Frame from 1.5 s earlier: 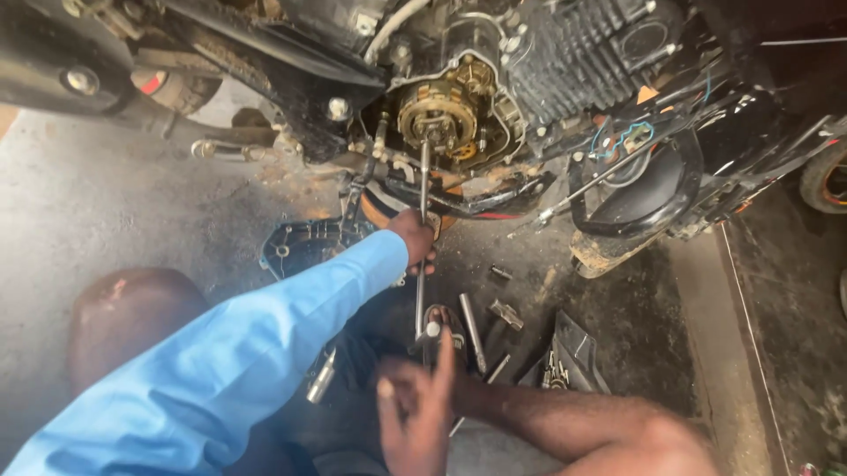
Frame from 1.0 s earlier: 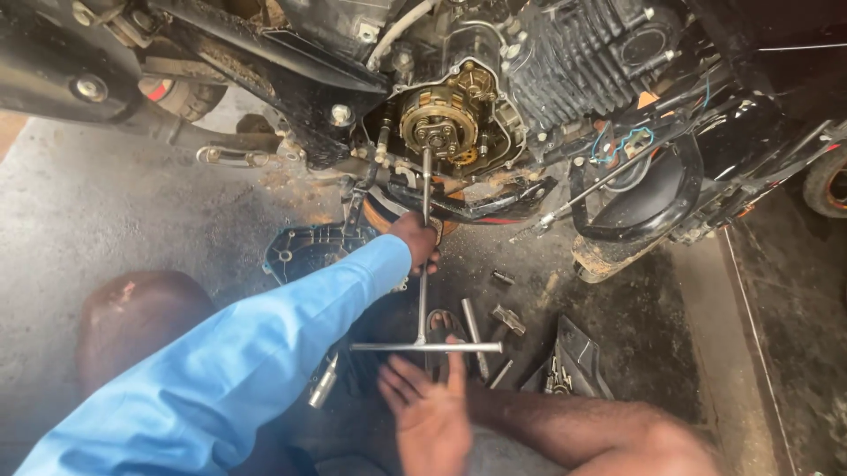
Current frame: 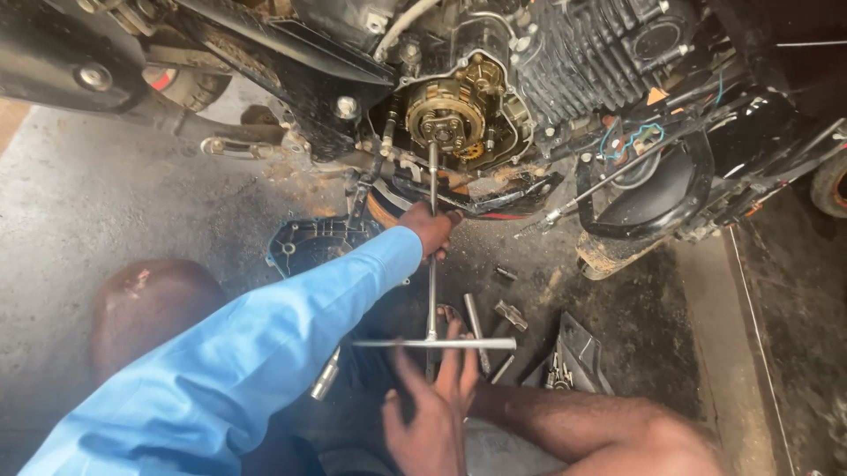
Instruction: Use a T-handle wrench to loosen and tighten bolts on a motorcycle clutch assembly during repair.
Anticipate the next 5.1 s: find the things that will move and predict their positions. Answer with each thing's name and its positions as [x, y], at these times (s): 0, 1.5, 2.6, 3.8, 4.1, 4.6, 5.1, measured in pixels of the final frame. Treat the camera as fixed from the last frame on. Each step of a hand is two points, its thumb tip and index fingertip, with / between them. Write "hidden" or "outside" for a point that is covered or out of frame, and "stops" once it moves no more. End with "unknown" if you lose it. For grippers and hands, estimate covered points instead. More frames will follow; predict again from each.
steel T-handle socket wrench: [433, 254] [435, 253] [439, 255] [450, 244] [448, 242] [454, 239] [455, 241]
left hand: [458, 215]/[440, 224] [459, 207]/[446, 217] [447, 206]/[444, 202] [463, 202]/[464, 198] [456, 219]/[460, 214] [463, 204]/[467, 203] [460, 209]/[464, 203]
right hand: [406, 403]/[419, 343] [419, 386]/[467, 340] [415, 391]/[422, 340] [454, 335]/[449, 300] [427, 365]/[440, 320] [453, 385]/[463, 354] [460, 382]/[485, 346]

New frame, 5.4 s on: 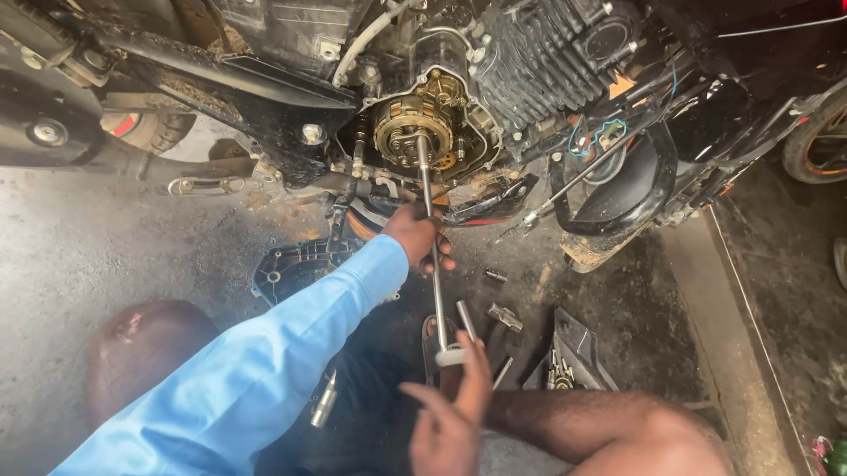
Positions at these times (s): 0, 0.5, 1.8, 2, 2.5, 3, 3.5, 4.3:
steel T-handle socket wrench: [434, 254] [434, 258] [407, 265] [406, 263] [408, 262] [408, 263] [414, 273] [399, 268]
left hand: [437, 217]/[441, 215] [434, 214]/[440, 213] [413, 218]/[411, 219] [415, 218]/[415, 221] [412, 217]/[413, 217] [410, 212]/[409, 212] [419, 221]/[417, 217] [405, 210]/[405, 214]
right hand: [433, 408]/[409, 378] [458, 407]/[450, 367] [408, 357]/[405, 326] [397, 359]/[404, 314] [386, 411]/[377, 353] [394, 397]/[438, 343] [414, 382]/[442, 350] [409, 361]/[390, 335]

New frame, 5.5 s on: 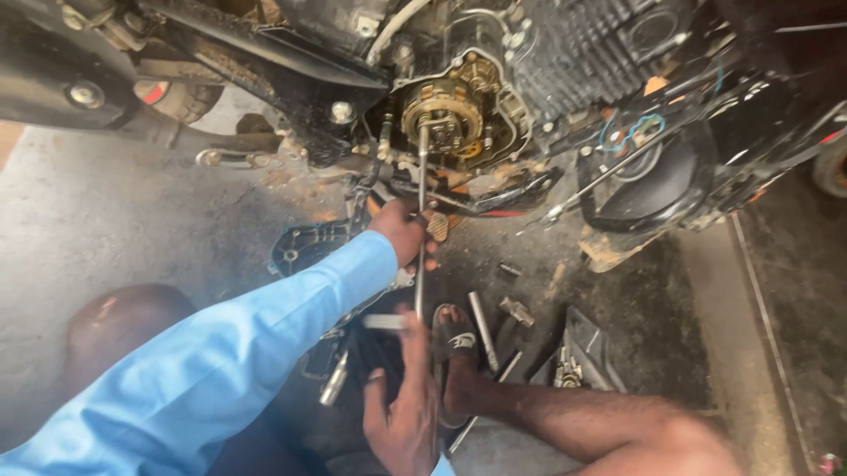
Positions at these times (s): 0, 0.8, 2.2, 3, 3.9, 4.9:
steel T-handle socket wrench: [421, 238] [419, 236] [425, 245] [428, 256] [420, 247] [424, 250]
left hand: [429, 215]/[431, 207] [427, 218]/[431, 212] [430, 206]/[431, 206] [434, 211]/[436, 217] [429, 202]/[424, 196] [431, 193]/[429, 192]
right hand: [375, 377]/[424, 319] [393, 392]/[415, 328] [449, 377]/[452, 345] [429, 370]/[444, 336] [396, 399]/[428, 343] [456, 380]/[455, 342]

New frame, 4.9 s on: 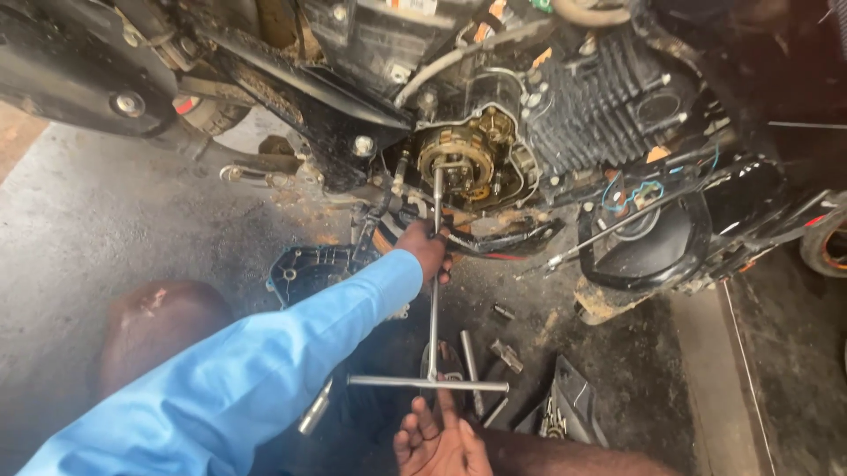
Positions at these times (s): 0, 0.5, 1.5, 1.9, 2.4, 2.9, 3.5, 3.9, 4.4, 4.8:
steel T-handle socket wrench: [435, 283] [438, 278] [431, 262] [433, 288] [423, 283] [425, 288] [429, 288] [433, 288] [442, 293] [442, 301]
left hand: [447, 230]/[444, 228] [448, 231]/[448, 230] [440, 206]/[445, 218] [444, 225]/[448, 235] [435, 235]/[437, 235] [434, 269]/[441, 268] [439, 262]/[441, 260] [442, 260]/[448, 261] [449, 266]/[452, 269] [451, 280]/[448, 281]
right hand: [455, 415]/[456, 377] [452, 421]/[461, 392] [426, 415]/[435, 396] [423, 395]/[434, 366] [402, 374]/[414, 329] [369, 431]/[409, 382] [387, 430]/[398, 387] [457, 433]/[458, 394] [424, 422]/[439, 403] [436, 386]/[434, 363]

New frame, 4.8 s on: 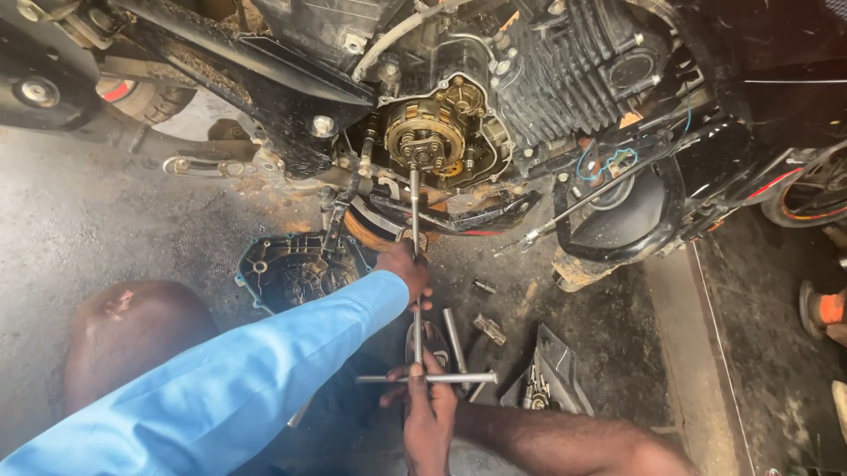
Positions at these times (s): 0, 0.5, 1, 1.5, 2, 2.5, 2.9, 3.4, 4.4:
steel T-handle socket wrench: [417, 280] [410, 280] [398, 272] [419, 283] [430, 279] [431, 274] stops
left hand: [424, 258]/[422, 258] [418, 253]/[417, 249] [407, 245]/[413, 239] [429, 249]/[426, 248] [438, 233]/[435, 240] [441, 235]/[438, 237] [438, 233]/[436, 217] [442, 233]/[441, 230] [442, 225]/[439, 219]
right hand: [416, 367]/[413, 343] [400, 375]/[407, 337] unknown

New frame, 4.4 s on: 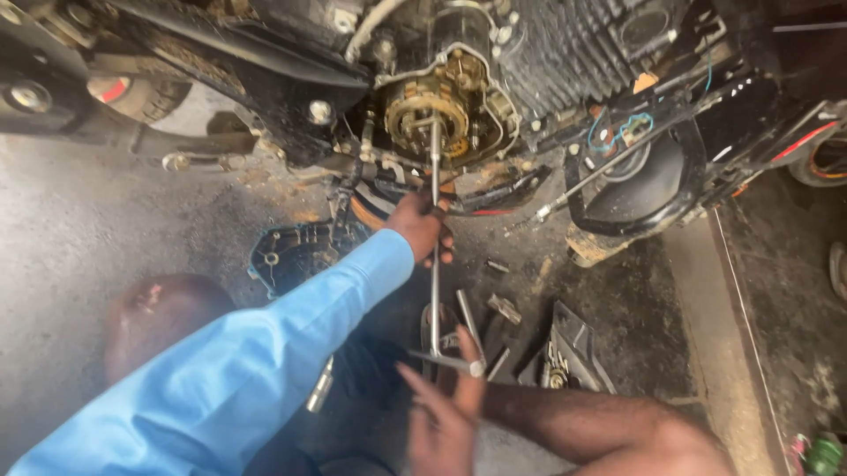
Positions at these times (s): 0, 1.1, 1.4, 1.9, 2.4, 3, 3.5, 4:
left hand: [447, 205]/[444, 199] [445, 217]/[449, 216] [452, 215]/[454, 215] [448, 212]/[449, 209] [450, 209]/[450, 208] [444, 202]/[454, 202] [442, 198]/[451, 199] [438, 194]/[447, 190]
right hand: [426, 405]/[424, 358] [455, 346]/[445, 316] [440, 335]/[453, 291] [417, 391]/[441, 344] [433, 386]/[473, 347] [441, 390]/[470, 362] [454, 394]/[471, 367] [440, 395]/[453, 369]

